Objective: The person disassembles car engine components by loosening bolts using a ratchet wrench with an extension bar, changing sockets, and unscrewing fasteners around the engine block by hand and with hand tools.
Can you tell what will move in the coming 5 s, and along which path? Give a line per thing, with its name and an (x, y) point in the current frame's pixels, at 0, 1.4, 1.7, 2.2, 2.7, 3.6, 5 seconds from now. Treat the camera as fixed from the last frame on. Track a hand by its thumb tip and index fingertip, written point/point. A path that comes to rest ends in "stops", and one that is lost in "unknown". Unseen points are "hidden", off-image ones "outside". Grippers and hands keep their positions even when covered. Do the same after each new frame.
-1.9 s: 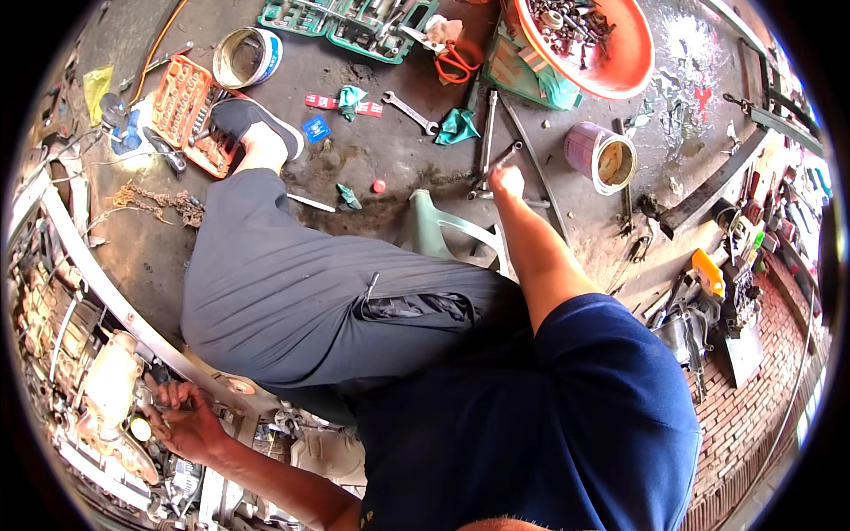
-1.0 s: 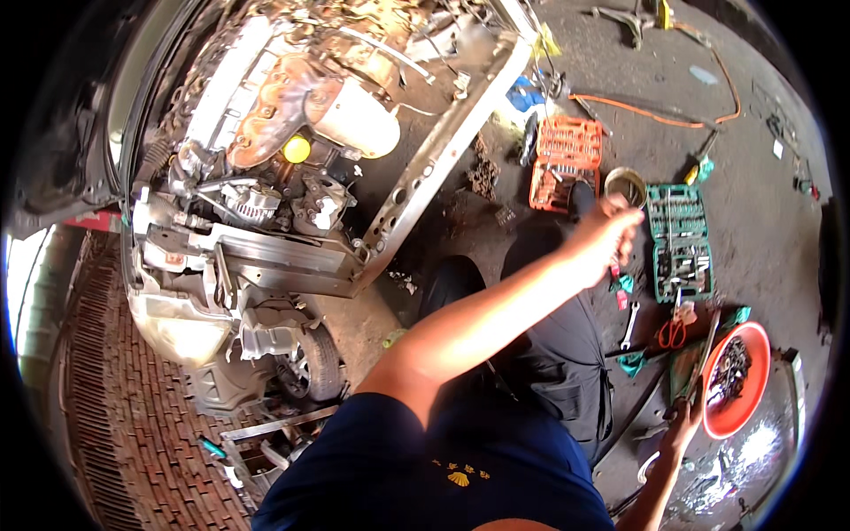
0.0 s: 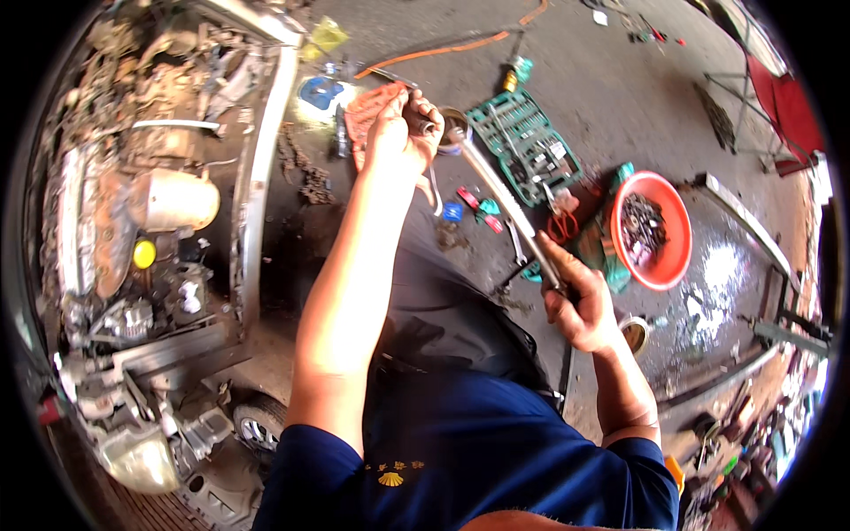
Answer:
ratchet wrench with black grip: (511, 210) (150, 181) (140, 175) (190, 143) (160, 127) (222, 150) (158, 183)
long extension bar with socket: (417, 119) (116, 195) (112, 195) (110, 200) (106, 212) (109, 206) (119, 243)
left hand: (400, 89)/(415, 93) (125, 181)/(131, 162) (133, 187)/(136, 168) (128, 188)/(133, 176) (120, 210)/(125, 203) (125, 202)/(129, 193) (138, 245)/(137, 244)
right hand: (554, 301)/(544, 239) (143, 194)/(144, 181) (135, 196)/(129, 172) (209, 156)/(198, 122) (145, 76)/(142, 71) (231, 144)/(235, 137) (145, 122)/(134, 124)

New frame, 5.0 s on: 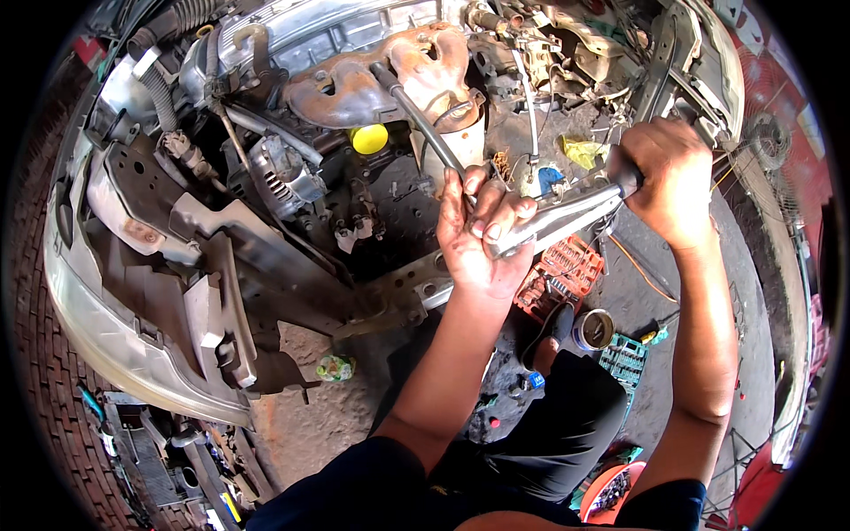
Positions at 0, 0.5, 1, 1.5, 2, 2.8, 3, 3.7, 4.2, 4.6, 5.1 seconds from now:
ratchet wrench with black grip: (571, 210) (553, 171) (575, 225) (562, 222) (574, 219) (578, 239) (551, 230) (509, 227) (521, 261) (531, 211) (489, 270)
long extension bar with socket: (430, 134) (415, 128) (433, 124) (432, 127) (427, 129) (391, 144) (366, 148) (351, 146) (368, 134) (353, 138) (347, 147)
left hand: (441, 172)/(463, 187) (437, 164)/(460, 171) (451, 170)/(478, 185) (454, 164)/(487, 174) (442, 167)/(457, 184) (419, 194)/(452, 215) (393, 193)/(416, 209) (374, 184)/(390, 204) (399, 165)/(428, 174) (375, 169)/(400, 184) (358, 197)/(377, 190)
right hand: (631, 161)/(634, 151) (612, 79)/(625, 63) (590, 190)/(612, 205) (596, 207)/(594, 200) (627, 146)/(643, 153) (641, 168)/(653, 173) (615, 167)/(631, 174) (595, 134)/(618, 121) (513, 254)/(523, 259) (598, 121)/(625, 110) (524, 239)/(545, 252)

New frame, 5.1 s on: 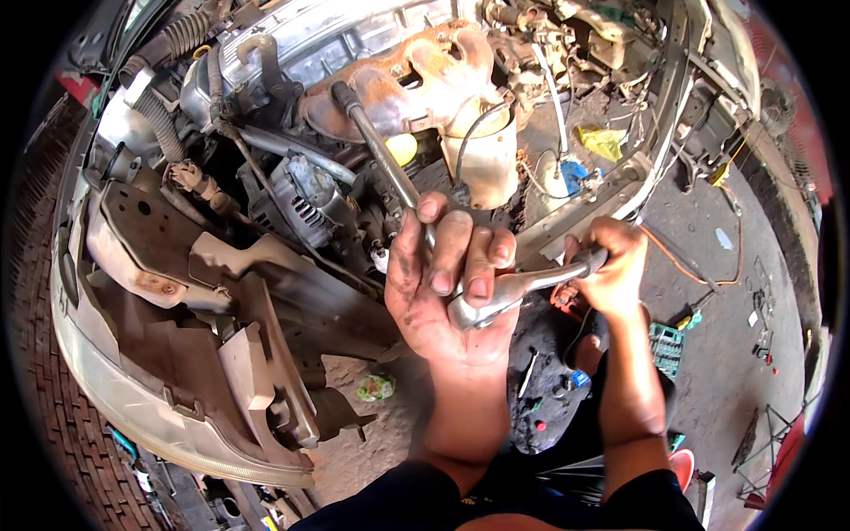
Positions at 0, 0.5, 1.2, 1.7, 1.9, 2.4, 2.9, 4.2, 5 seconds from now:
ratchet wrench with black grip: (538, 280) (572, 234) (566, 245) (650, 260) (634, 250) (603, 223) (606, 206) (619, 206) (594, 179)
long extension bar with socket: (389, 166) (389, 163) (398, 163) (528, 132) (576, 116) (568, 121) (564, 120) (570, 117) (565, 113)
left hand: (407, 221)/(431, 212) (416, 208)/(441, 192) (413, 204)/(433, 204) (551, 180)/(586, 193) (600, 153)/(624, 171) (586, 142)/(601, 149) (584, 135)/(594, 142) (595, 134)/(605, 122) (584, 127)/(593, 124)
right hand: (570, 244)/(592, 256) (644, 98)/(669, 67) (628, 185)/(642, 184) (692, 223)/(707, 231) (647, 244)/(658, 248) (608, 227)/(613, 225) (621, 207)/(620, 197) (614, 200)/(622, 202) (625, 184)/(629, 176)

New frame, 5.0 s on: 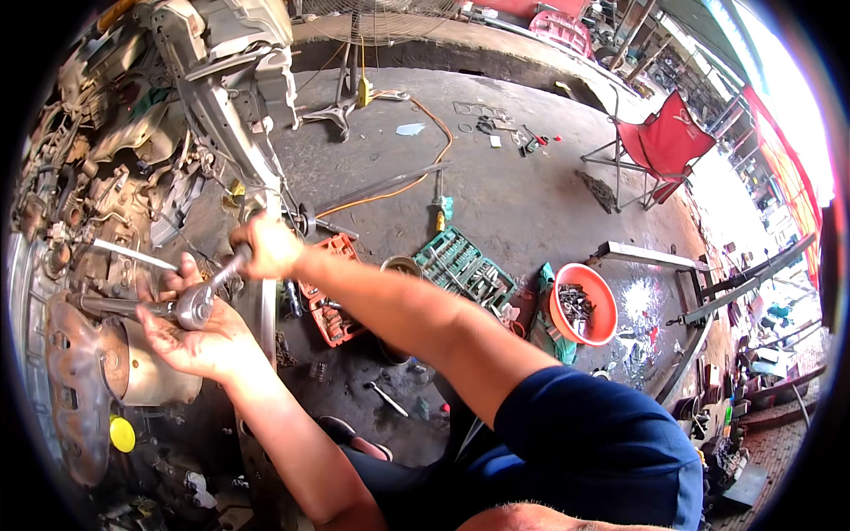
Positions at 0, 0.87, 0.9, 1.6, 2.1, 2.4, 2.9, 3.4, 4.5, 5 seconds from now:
ratchet wrench with black grip: (219, 279) (276, 259) (272, 258) (266, 263) (276, 230) (260, 222) (258, 224) (261, 221) (220, 246) (171, 364)
long extension bar with socket: (126, 308) (145, 282) (144, 291) (133, 297) (141, 295) (127, 330) (133, 316) (131, 300) (144, 320) (139, 285)
left hand: (144, 297)/(151, 276) (168, 275)/(153, 268) (165, 275)/(143, 274) (210, 241)/(205, 247) (219, 240)/(215, 244) (188, 251)/(185, 250) (209, 241)/(200, 244) (209, 242)/(198, 243) (186, 298)/(162, 304) (167, 255)/(185, 246)
right hand: (243, 247)/(240, 235) (251, 288)/(256, 279) (250, 289)/(255, 280) (243, 317)/(242, 315) (252, 298)/(251, 294) (247, 269)/(249, 256) (238, 237)/(241, 223) (240, 253)/(249, 248) (221, 184)/(204, 124) (84, 328)/(83, 293)

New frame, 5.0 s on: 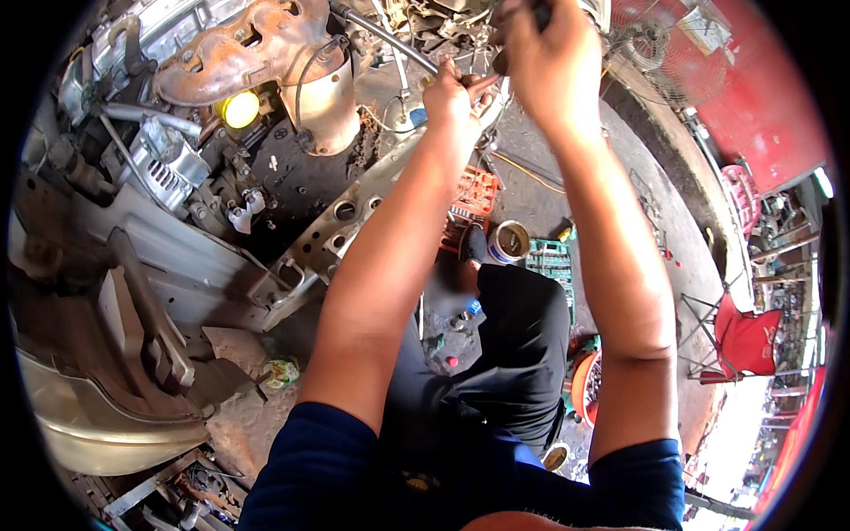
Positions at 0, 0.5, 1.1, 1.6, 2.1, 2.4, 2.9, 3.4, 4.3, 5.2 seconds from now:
ratchet wrench with black grip: (494, 73) (482, 52) (499, 37) (511, 43) (536, 47) (508, 48) (476, 31) (477, 39) (481, 54) (438, 56)
long extension bar with socket: (398, 45) (408, 36) (401, 32) (403, 38) (365, 21) (348, 28) (345, 24) (360, 25) (348, 39) (304, 69)
left hand: (442, 52)/(459, 60) (444, 39)/(457, 43) (453, 36)/(459, 47) (463, 46)/(471, 54) (401, 41)/(451, 61) (384, 50)/(431, 65) (380, 43)/(430, 55) (379, 39)/(424, 54) (384, 56)/(431, 67) (320, 89)/(356, 108)
right hand: (497, 0)/outside outside outside outside outside outside outside outside outside outside

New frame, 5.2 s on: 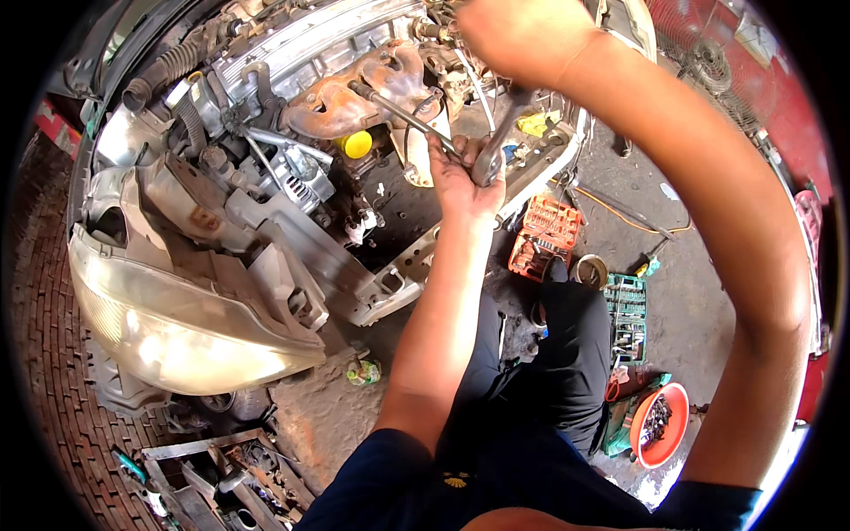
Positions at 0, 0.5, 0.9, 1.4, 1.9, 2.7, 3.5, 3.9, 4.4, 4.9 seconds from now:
ratchet wrench with black grip: (507, 119) (531, 124) (539, 125) (537, 159) (496, 168) (459, 150) (489, 162) (511, 198) (488, 165) (534, 263)
long extension bar with socket: (412, 119) (409, 121) (416, 119) (391, 138) (366, 141) (367, 136) (373, 145) (397, 189) (383, 175) (446, 190)
left hand: (425, 135)/(453, 152) (429, 132)/(457, 156) (436, 127)/(469, 144) (414, 159)/(449, 180) (387, 158)/(417, 183) (385, 154)/(411, 176) (387, 167)/(412, 182) (408, 204)/(430, 220) (395, 187)/(417, 201) (484, 228)/(514, 225)
right hand: (481, 45)/(507, 37) (513, 49)/(553, 51) (539, 52)/(557, 57) (529, 54)/(569, 57) (488, 68)/(538, 69) (428, 84)/(490, 55) (481, 76)/(524, 61) (518, 127)/(538, 128) (490, 103)/(511, 106) (517, 270)/(511, 246)

